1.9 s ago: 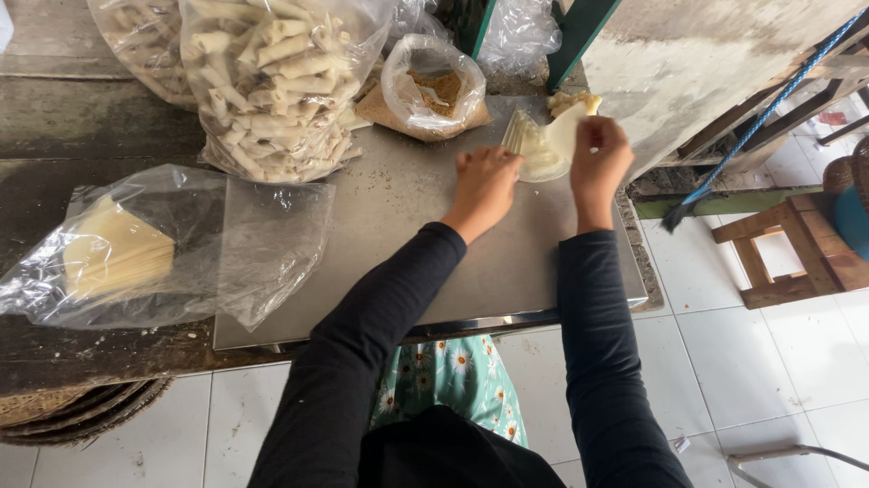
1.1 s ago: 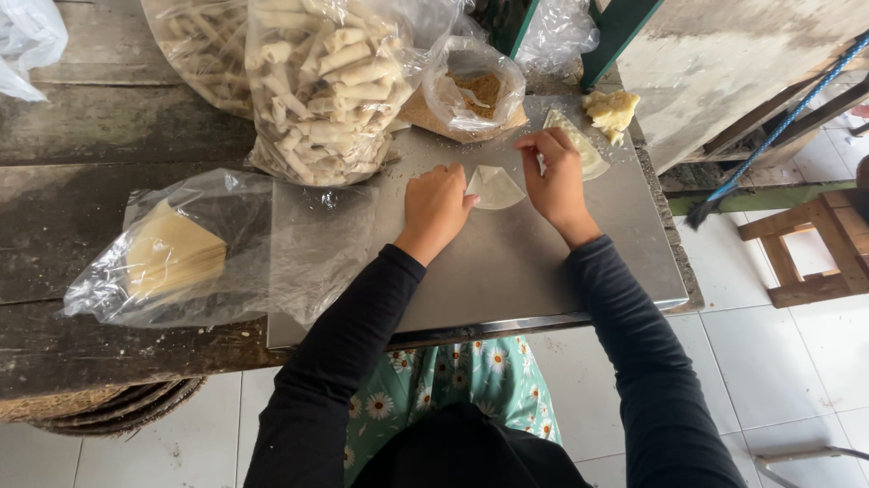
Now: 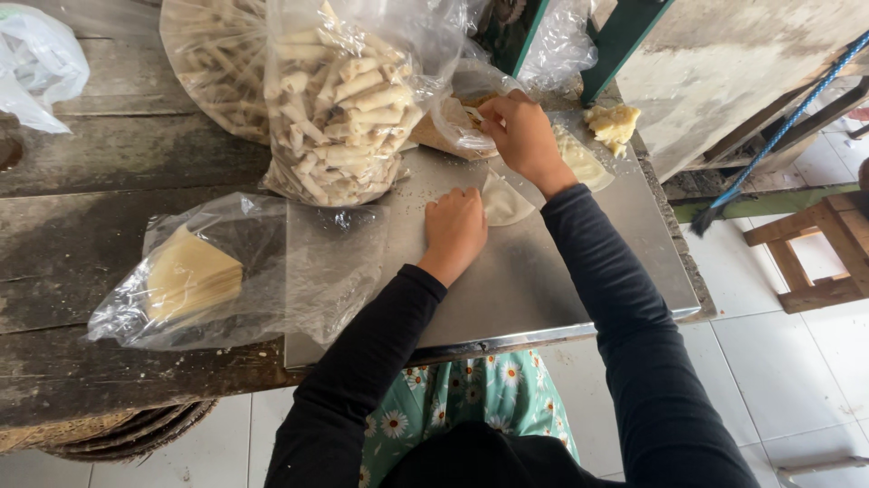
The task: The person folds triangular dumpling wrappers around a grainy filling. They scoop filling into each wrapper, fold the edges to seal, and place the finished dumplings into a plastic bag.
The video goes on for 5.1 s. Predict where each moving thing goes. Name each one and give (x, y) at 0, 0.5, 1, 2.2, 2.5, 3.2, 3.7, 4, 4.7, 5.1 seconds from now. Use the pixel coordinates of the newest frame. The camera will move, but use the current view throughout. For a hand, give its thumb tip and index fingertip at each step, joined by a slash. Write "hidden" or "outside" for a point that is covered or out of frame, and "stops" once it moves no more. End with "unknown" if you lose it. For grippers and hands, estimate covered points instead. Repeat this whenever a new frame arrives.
small pale spoon: (474, 114) (476, 98) (504, 93) (534, 216) (548, 178) (499, 106) stops
left hand: (482, 211)/(473, 203) (483, 205)/(479, 196) (473, 207)/(474, 194) (481, 209)/(478, 196) (482, 200)/(482, 196) (500, 211)/(497, 210) (500, 214)/(495, 214) (504, 222)/(495, 216) (494, 202)/(490, 200) (496, 216)/(490, 212)
right hand: (486, 123)/(483, 110) (474, 79)/(477, 79) (538, 78)/(529, 83) (561, 238)/(555, 223) (571, 195)/(566, 188) (529, 200)/(537, 196) (524, 207)/(532, 200) (510, 216)/(508, 204) (502, 207)/(508, 204) (512, 214)/(514, 205)

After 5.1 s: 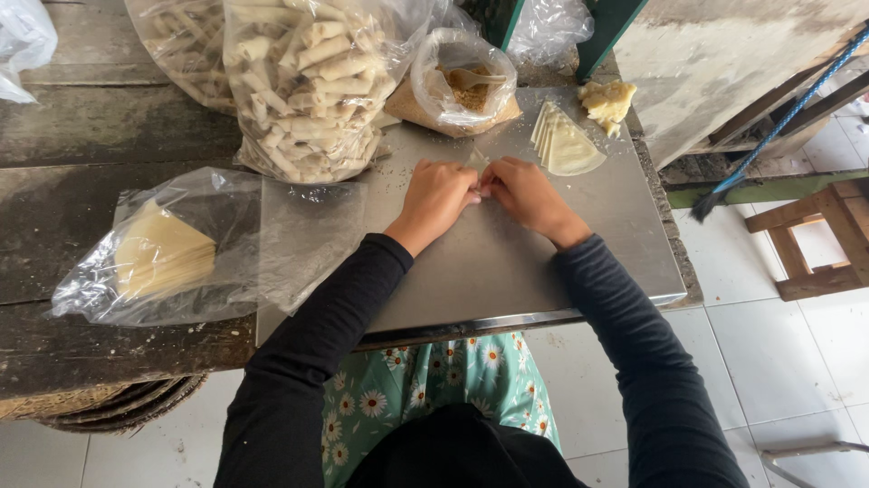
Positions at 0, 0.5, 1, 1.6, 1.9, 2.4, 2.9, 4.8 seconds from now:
triangular dumpling wrapper: (478, 178) (477, 181) (474, 176) (477, 168) (475, 163) (476, 167) (473, 157) hidden
left hand: (472, 197)/(466, 192) (474, 177)/(465, 178) (469, 173)/(461, 170) (471, 166)/(468, 164) (472, 165)/(467, 165) (471, 151)/(461, 144) (463, 149)/(468, 150) unknown
right hand: (488, 194)/(490, 185) (478, 179)/(488, 174) (479, 174)/(490, 168) (481, 164)/(489, 158) (483, 165)/(484, 159) (478, 151)/(489, 147) (547, 115)/(553, 115) (551, 125)/(558, 121)

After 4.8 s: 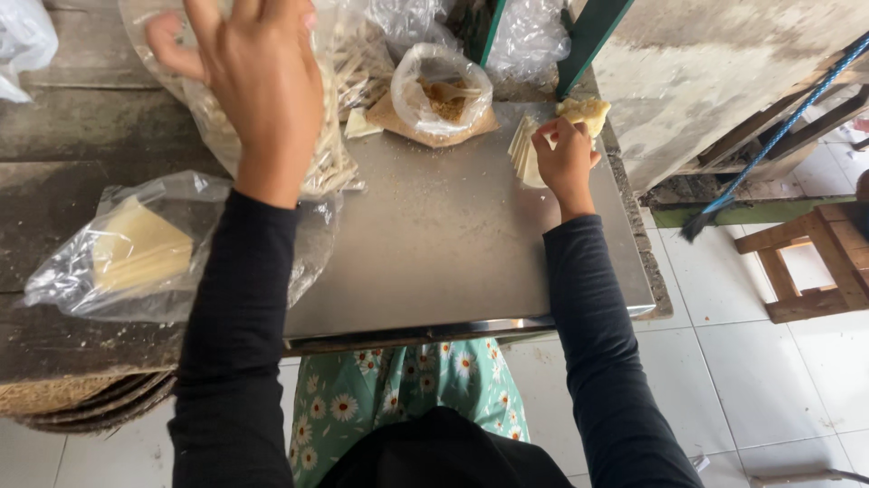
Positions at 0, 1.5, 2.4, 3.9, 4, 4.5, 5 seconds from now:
triangular dumpling wrapper: hidden (508, 147) (465, 179) (460, 183) stops
small pale spoon: (448, 92) (448, 92) (436, 70) (442, 70) (445, 71) (446, 62) (459, 73)
right hand: (534, 138)/(541, 134) (505, 140)/(504, 135) (451, 73)/(456, 63) (448, 46)/(450, 50) (455, 40)/(454, 45) (459, 36)/(459, 40) (490, 46)/(480, 54)

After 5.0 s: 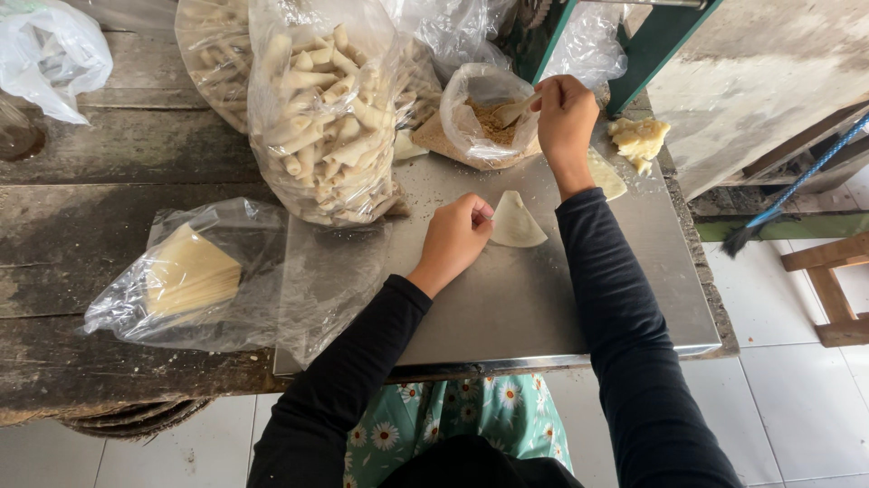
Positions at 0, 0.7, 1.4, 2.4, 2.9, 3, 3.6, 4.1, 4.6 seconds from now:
small pale spoon: (519, 108) (514, 111) (519, 107) (546, 217) (534, 246) (536, 250) (557, 194) (488, 127) (488, 127)
left hand: (490, 222)/(487, 214) (493, 223)/(488, 214) (493, 223)/(488, 214) (487, 230)/(486, 219) (488, 233)/(487, 220) (488, 232)/(488, 220) (489, 228)/(491, 219) (506, 237)/(503, 228) (506, 237)/(505, 238)
right hand: (552, 80)/(539, 87) (554, 84)/(538, 90) (560, 79)/(543, 87) (589, 203)/(572, 206) (561, 256)/(553, 249) (564, 263)/(554, 255) (587, 214)/(581, 207) (546, 170)/(546, 156) (553, 248)/(546, 238)

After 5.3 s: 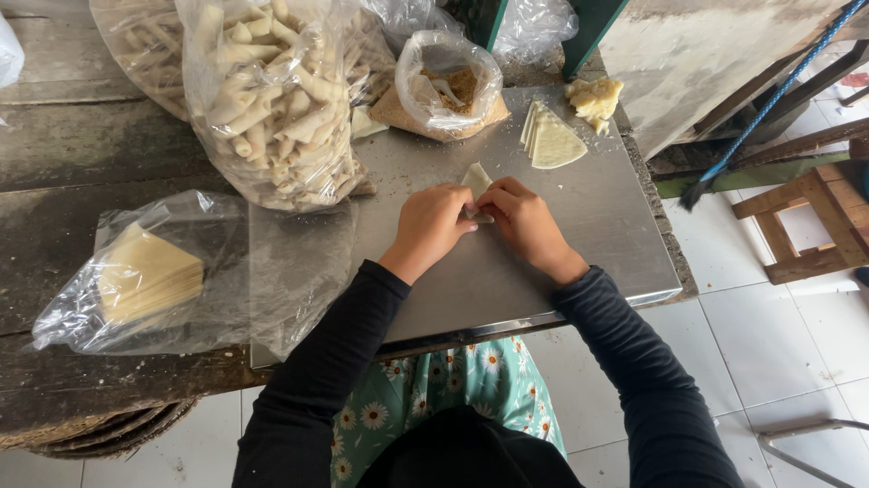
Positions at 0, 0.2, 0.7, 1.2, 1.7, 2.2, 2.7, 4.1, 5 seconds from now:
triangular dumpling wrapper: (478, 194) (475, 193) (476, 198) (473, 193) (476, 193) (474, 191) (474, 193) (482, 176) (468, 165)
left hand: (476, 222)/(468, 211) (476, 210)/(469, 209) (471, 198)/(465, 197) (467, 201)/(463, 202) (475, 207)/(465, 200) (469, 194)/(466, 191) (466, 191)/(463, 191) (466, 175)/(467, 166) (456, 160)/(457, 162)
right hand: (484, 209)/(481, 201) (483, 219)/(479, 206) (476, 203)/(484, 200) (478, 206)/(483, 200) (482, 203)/(489, 196) (479, 197)/(488, 187) (482, 191)/(489, 185) (524, 163)/(496, 150) (523, 183)/(485, 187)

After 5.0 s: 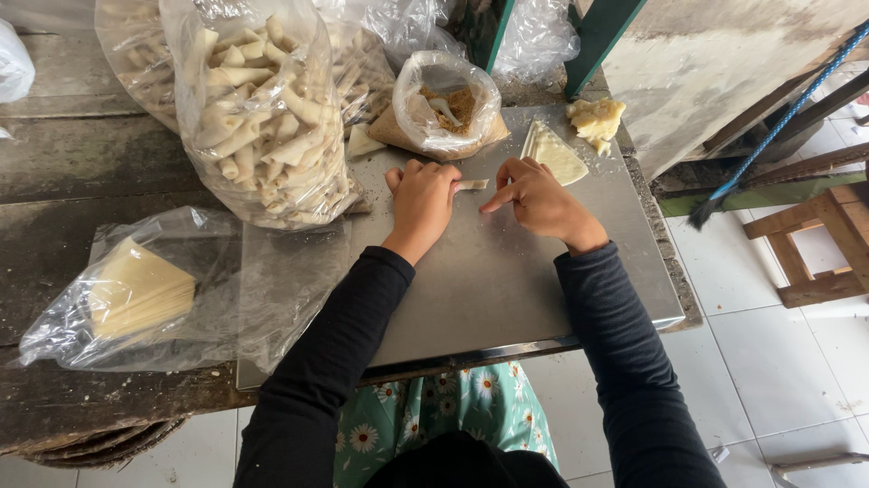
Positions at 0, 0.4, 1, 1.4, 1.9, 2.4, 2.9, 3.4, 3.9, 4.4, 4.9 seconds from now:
triangular dumpling wrapper: hidden hidden hidden hidden hidden hidden hidden (559, 159) (567, 160) (604, 136) (485, 228)
left hand: (457, 181)/(458, 183) (459, 187)/(456, 182) (457, 182)/(454, 183) (456, 182)/(453, 184) (456, 181)/(454, 183) (463, 179)/(463, 180) (294, 11)/outside (537, 194)/(549, 192) (543, 175)/(550, 163) (536, 187)/(544, 180) (452, 198)/(451, 207)
right hand: (524, 206)/(485, 209) (513, 193)/(471, 178) (512, 193)/(468, 183) (510, 192)/(468, 185) (523, 195)/(482, 195) (545, 171)/(510, 157) (568, 159)/(565, 142) (584, 177)/(559, 169) (560, 181)/(566, 163) (617, 117)/(618, 121) (472, 223)/(475, 211)

